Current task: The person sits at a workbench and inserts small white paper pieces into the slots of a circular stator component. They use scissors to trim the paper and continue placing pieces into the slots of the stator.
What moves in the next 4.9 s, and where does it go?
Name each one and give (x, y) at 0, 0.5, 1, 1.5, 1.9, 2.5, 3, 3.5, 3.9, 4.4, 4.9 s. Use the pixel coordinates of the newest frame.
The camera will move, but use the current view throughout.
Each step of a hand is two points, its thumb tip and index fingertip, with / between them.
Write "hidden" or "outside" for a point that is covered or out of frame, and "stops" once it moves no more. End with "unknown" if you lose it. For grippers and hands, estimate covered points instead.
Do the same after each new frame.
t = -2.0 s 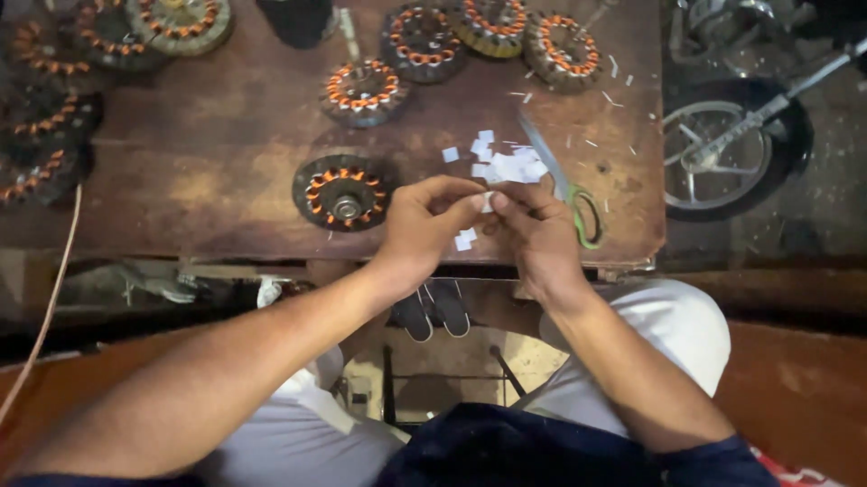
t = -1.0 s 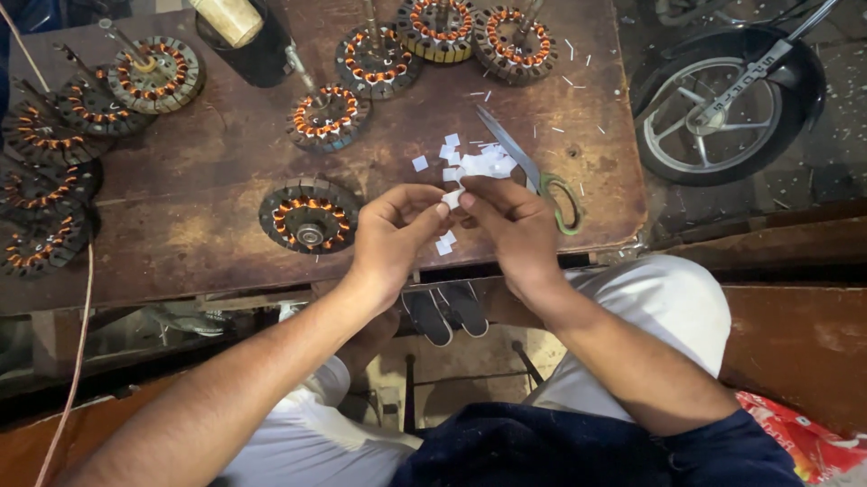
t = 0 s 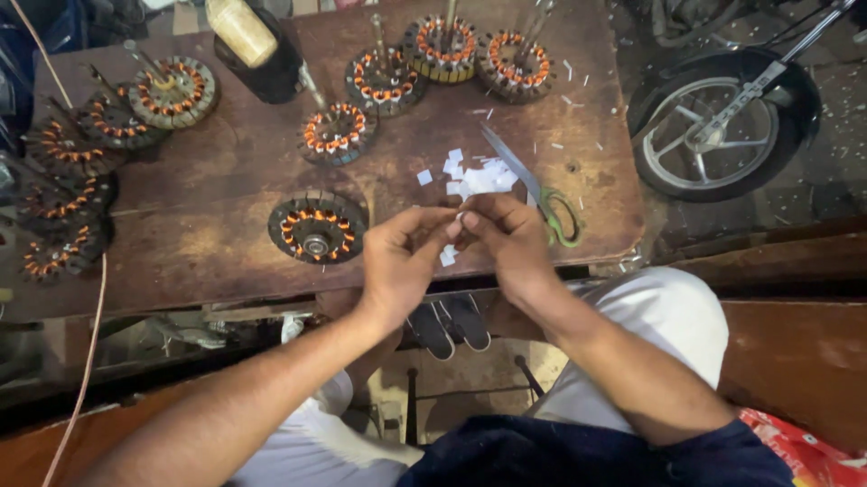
copper-wound stator with metal shaft: (317, 229) (317, 229) (313, 229) (339, 225) (343, 237) (345, 241) (348, 233) (347, 232) (342, 234) (343, 235) (349, 236)
small white paper piece: (459, 216) (447, 214) (459, 219) (409, 236) (376, 253) (376, 254) (378, 239) (365, 233) (354, 234) (360, 234) (362, 235)
left hand: (451, 228)/(451, 218) (441, 217)/(442, 210) (317, 214)/(272, 176) (339, 233)/(330, 198) (349, 249)/(353, 219) (351, 252)/(356, 223) (353, 250)/(351, 218) (353, 249)/(349, 219) (347, 248)/(342, 226) (353, 248)/(349, 222) (354, 249)/(349, 225)
right hand: (465, 218)/(461, 209) (454, 222)/(447, 204) (468, 218)/(463, 205) (423, 241)/(420, 227) (390, 257)/(382, 249) (398, 251)/(383, 249) (394, 248)/(383, 241) (381, 239)/(374, 228) (369, 243)/(357, 235) (372, 239)/(370, 228) (370, 238)/(375, 230)

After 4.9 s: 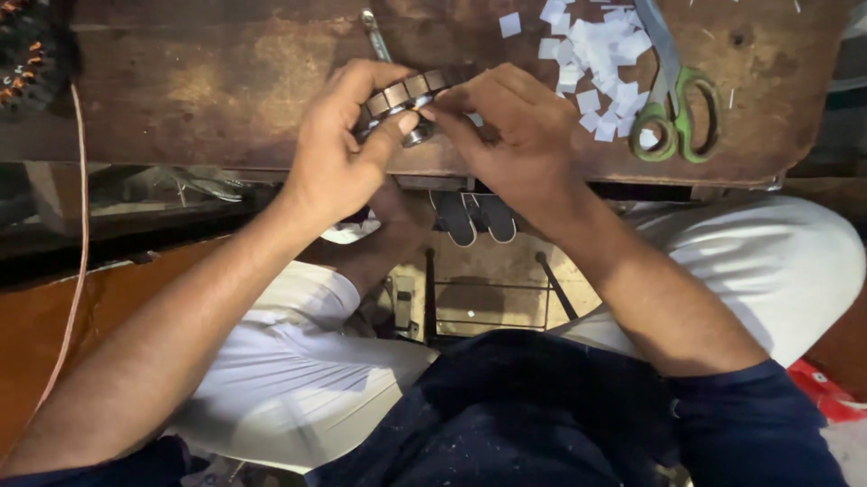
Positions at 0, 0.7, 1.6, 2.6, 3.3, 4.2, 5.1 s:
copper-wound stator with metal shaft: (404, 100) (415, 153) (431, 136) (397, 105) (408, 95) (418, 95) (417, 109)
small white paper piece: hidden hidden hidden hidden (536, 93) (429, 101) hidden
left hand: (407, 120)/(404, 83) (424, 181)/(405, 135) (425, 149)/(429, 119) (398, 121)/(397, 80) (400, 116)/(400, 67) (411, 112)/(409, 88) (432, 135)/(420, 87)
right hand: (433, 107)/(445, 97) (446, 164)/(448, 129) (449, 140)/(449, 96) (467, 112)/(471, 45) (553, 86)/(548, 67) (454, 118)/(438, 104) (454, 116)/(471, 86)

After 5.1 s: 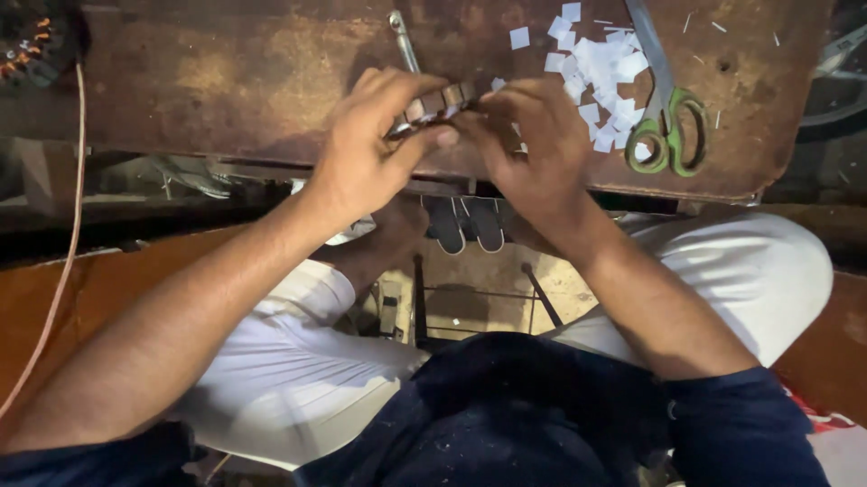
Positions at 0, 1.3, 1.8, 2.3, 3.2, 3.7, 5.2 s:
copper-wound stator with metal shaft: (433, 107) (443, 139) (451, 116) (447, 106) (422, 91) stops
left hand: (445, 133)/(439, 86) (436, 156)/(443, 119) (431, 139)/(449, 106) (418, 127)/(453, 85) (409, 112)/(421, 64) (422, 118)/(422, 64) (414, 115)/(425, 80)
right hand: (467, 117)/(487, 89) (463, 149)/(464, 116) (456, 136)/(457, 90) (468, 124)/(479, 86) (531, 117)/(540, 92) (548, 90)/(560, 78) (455, 111)/(452, 91)

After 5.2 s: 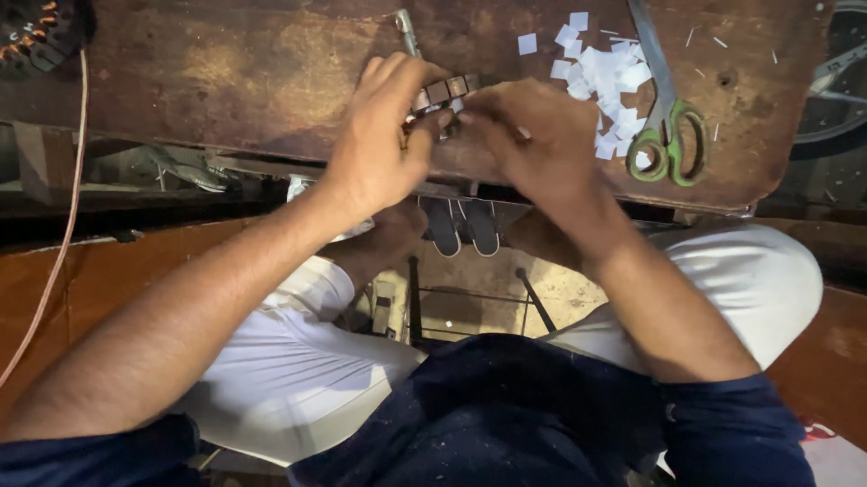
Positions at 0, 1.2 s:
copper-wound stator with metal shaft: (438, 99) (463, 108)
small white paper piece: (457, 104) (493, 73)
left hand: (426, 118)/(439, 84) (455, 121)/(447, 54)
right hand: (468, 115)/(466, 95) (497, 85)/(511, 76)

